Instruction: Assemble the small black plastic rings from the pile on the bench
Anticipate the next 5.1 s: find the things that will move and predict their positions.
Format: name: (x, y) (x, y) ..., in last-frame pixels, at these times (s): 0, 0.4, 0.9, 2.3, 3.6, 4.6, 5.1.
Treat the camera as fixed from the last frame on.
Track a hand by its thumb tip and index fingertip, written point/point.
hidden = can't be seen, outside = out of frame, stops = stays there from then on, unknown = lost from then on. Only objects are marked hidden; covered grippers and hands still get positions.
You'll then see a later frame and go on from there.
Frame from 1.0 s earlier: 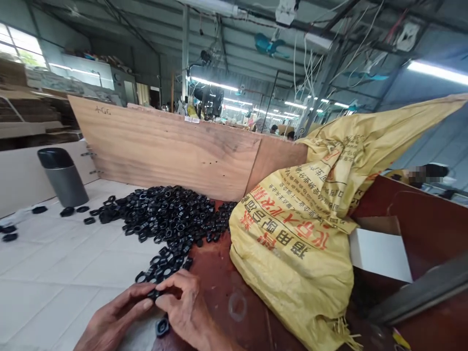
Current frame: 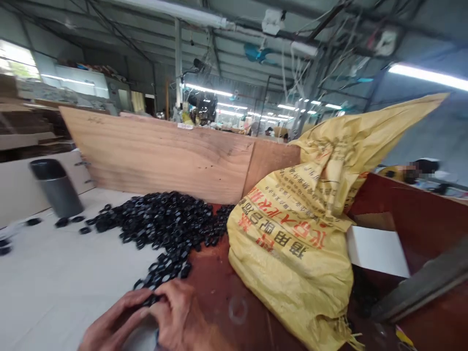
black plastic ring: hidden hidden hidden (165, 299) (160, 295) (155, 299) (161, 293)
left hand: (154, 305)/(153, 297) (148, 308)/(151, 298) (148, 311)/(151, 301) (163, 313)/(161, 318) (157, 307)/(157, 294) (153, 310)/(156, 295) (154, 310)/(161, 295)
right hand: (160, 302)/(157, 295) (161, 296)/(162, 318) (160, 301)/(160, 303) (191, 287)/(186, 281) (167, 295)/(160, 288) (165, 295)/(156, 296) (162, 298)/(161, 294)

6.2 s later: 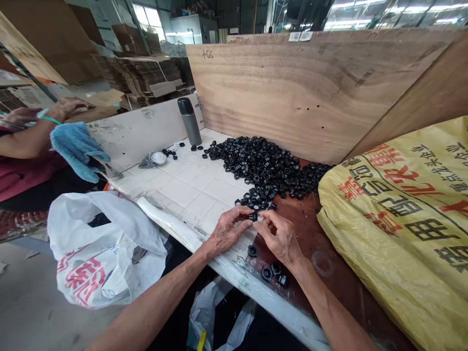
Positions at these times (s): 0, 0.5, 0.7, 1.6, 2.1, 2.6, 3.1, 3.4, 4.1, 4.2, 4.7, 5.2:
black plastic ring: (254, 216) (256, 219) (259, 221) (257, 258) stops
right hand: (257, 223)/(261, 231) (259, 220)/(258, 224) (260, 222)/(258, 224) (265, 218)/(258, 214) (262, 221)/(258, 215) (259, 219)/(259, 214) (261, 220)/(261, 217) (261, 220)/(259, 214) (259, 219)/(259, 219) stops

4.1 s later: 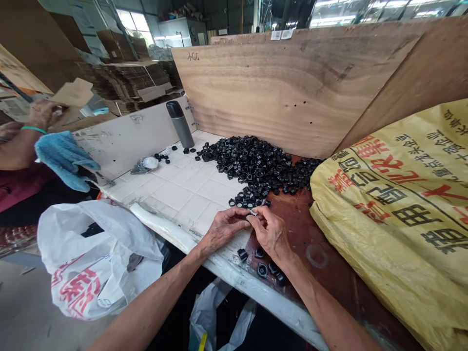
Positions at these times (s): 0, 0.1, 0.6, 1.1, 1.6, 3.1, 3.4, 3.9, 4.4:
black plastic ring: (250, 214) (249, 216) (250, 220) (248, 218) (248, 216) (236, 254) stops
right hand: (251, 216)/(252, 217) (251, 218)/(251, 216) (254, 214)/(253, 217) (253, 216)/(251, 218) (254, 214)/(254, 226) (264, 218)/(260, 216) (259, 217)/(257, 212) (255, 216)/(257, 218) (252, 215)/(251, 213)

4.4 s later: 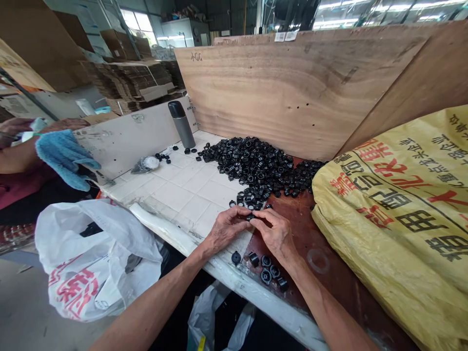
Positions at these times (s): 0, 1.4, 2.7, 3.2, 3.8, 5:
black plastic ring: (250, 216) (249, 216) (254, 258) stops
right hand: (253, 218)/(251, 215) (253, 221)/(255, 223) (267, 219)/(266, 218) (257, 221)/(255, 215) (260, 215)/(258, 211) (258, 217)/(253, 214)

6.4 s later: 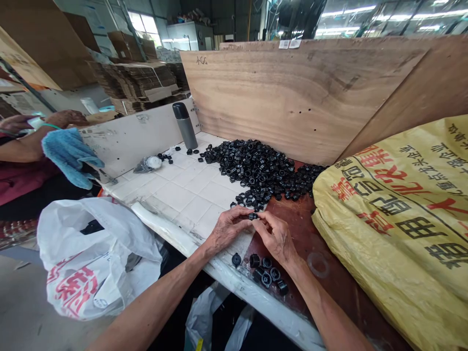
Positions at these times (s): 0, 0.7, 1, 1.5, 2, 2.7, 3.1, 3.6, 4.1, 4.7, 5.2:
black plastic ring: (253, 215) (254, 220) (241, 250) stops
left hand: (253, 222)/(255, 212) (254, 225)/(257, 217) (259, 233)/(248, 240) (239, 213)/(236, 201) (245, 219)/(246, 210) (253, 223)/(251, 213) stops
right hand: (256, 219)/(257, 228) (256, 221)/(257, 226) (265, 215)/(269, 223) (262, 217)/(256, 211) (260, 218)/(256, 213) (258, 220)/(253, 216) (257, 219)/(253, 216) (256, 219)/(254, 219) (257, 220)/(254, 219) (256, 219)/(256, 225) (258, 218)/(258, 232)

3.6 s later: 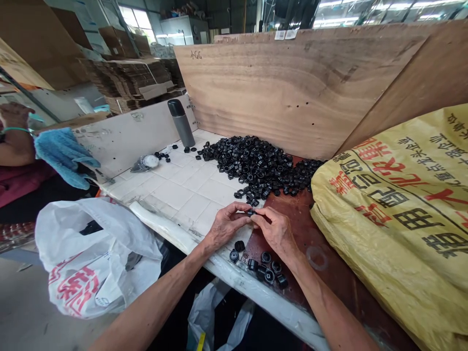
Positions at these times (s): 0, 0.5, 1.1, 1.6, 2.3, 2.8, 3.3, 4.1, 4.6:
black plastic ring: (249, 213) (251, 213) (249, 214) (249, 213) (249, 214) (249, 213) (250, 212) (249, 218) (252, 253)
right hand: (254, 215)/(252, 215) (255, 216)/(252, 215) (254, 215)/(255, 221) (256, 214)/(257, 227) (254, 215)/(255, 220) (254, 216)/(255, 216) (254, 216)/(254, 218) (252, 218)/(253, 224) (257, 218)/(255, 211)

